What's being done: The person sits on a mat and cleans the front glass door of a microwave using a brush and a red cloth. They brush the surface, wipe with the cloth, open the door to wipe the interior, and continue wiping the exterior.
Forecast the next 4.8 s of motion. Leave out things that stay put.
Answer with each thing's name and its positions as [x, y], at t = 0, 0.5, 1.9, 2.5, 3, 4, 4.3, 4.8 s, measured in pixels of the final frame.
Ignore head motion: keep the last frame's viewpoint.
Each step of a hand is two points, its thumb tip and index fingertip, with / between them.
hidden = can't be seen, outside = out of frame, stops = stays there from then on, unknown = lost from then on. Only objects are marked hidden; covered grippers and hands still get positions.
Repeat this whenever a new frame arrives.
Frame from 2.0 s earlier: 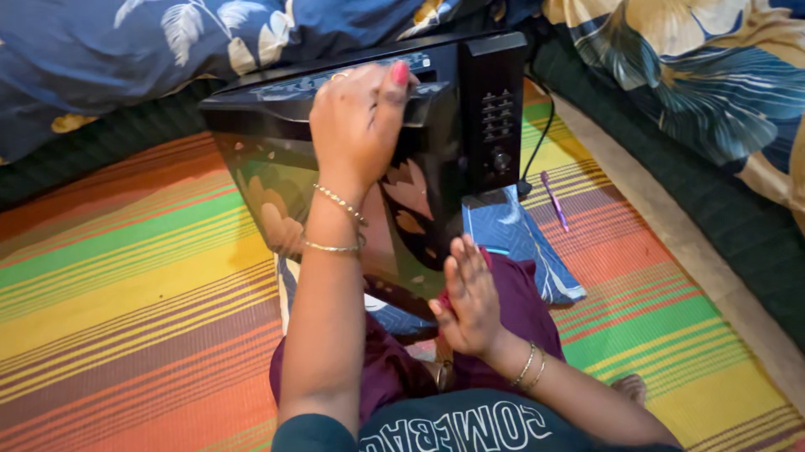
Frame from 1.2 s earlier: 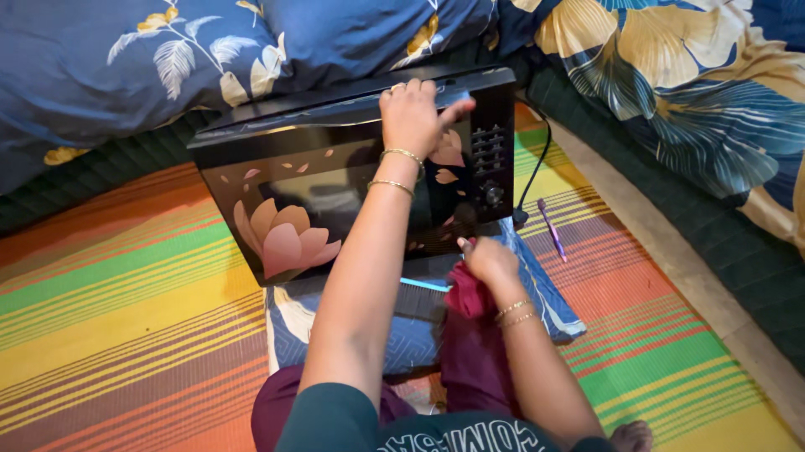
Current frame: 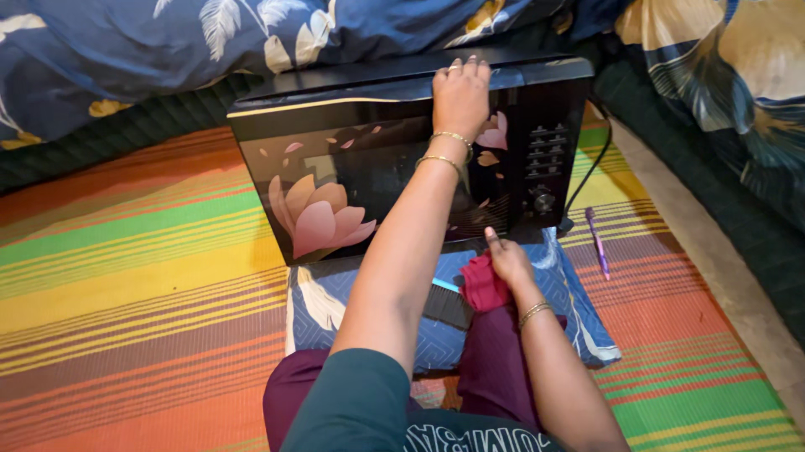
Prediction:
turquoise brush with black bristles: [447, 296] [447, 296] [450, 294] [439, 333] [598, 235] [437, 349] [408, 330] [340, 351]
red cloth: [483, 284] [464, 287] [356, 286] [378, 311] [375, 310] [385, 287] [384, 305] [399, 318]
left hand: [481, 82]/[482, 64] [489, 91]/[492, 62] [379, 315]/[361, 283] [398, 350]/[386, 315] [400, 344]/[389, 314] [440, 330]/[434, 308] [442, 349]/[428, 317] [374, 327]/[371, 309]
right hand: [489, 229]/[491, 251] [455, 241]/[466, 245] [437, 303]/[437, 272] [414, 319]/[409, 310] [549, 240]/[543, 235] [437, 368]/[432, 320] [405, 348]/[401, 301] [353, 365]/[327, 323]

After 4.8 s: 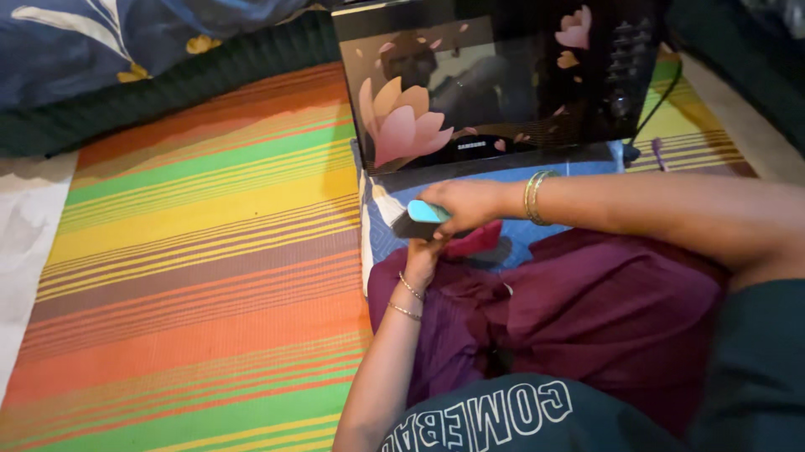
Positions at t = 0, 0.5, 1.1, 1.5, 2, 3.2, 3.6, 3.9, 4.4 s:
turquoise brush with black bristles: [434, 217] [441, 201] [464, 164] [486, 138] [535, 105] [630, 57] [552, 85] [570, 70] [573, 87]
left hand: [443, 234]/[439, 221] [432, 214]/[433, 203] [446, 185]/[443, 179] [448, 174]/[454, 171] [439, 176]/[449, 170] [447, 174]/[451, 165] [450, 174]/[451, 165] stops
right hand: [440, 239]/[416, 205] [465, 220]/[464, 203] [477, 190]/[474, 167] [489, 161]/[492, 140] [526, 132]/[535, 113] [607, 87]/[636, 65] [553, 109]/[572, 75] [559, 100]/[582, 68] [556, 111]/[567, 93]

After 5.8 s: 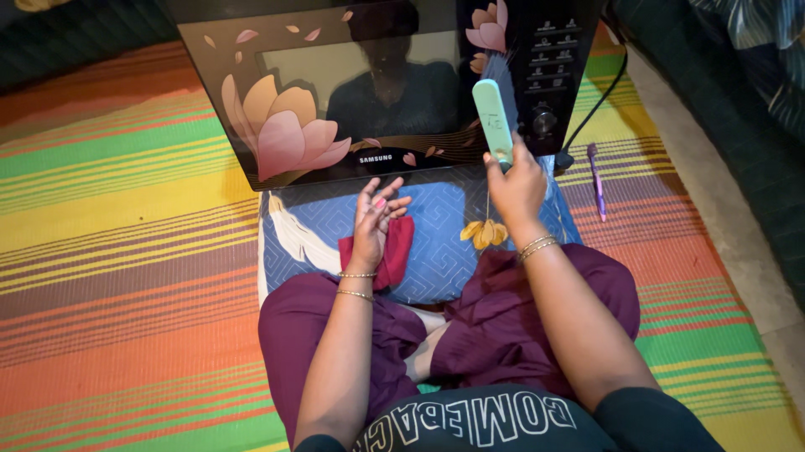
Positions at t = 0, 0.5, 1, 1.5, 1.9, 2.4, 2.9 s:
turquoise brush with black bristles: [497, 128] [489, 140] [489, 144] [526, 124] [531, 132] [524, 137] [519, 84]
right hand: [486, 156]/[512, 131] [483, 166]/[510, 142] [473, 174]/[495, 151] [505, 147]/[540, 111] [509, 154]/[548, 114] [504, 163]/[543, 120] [501, 108]/[549, 58]

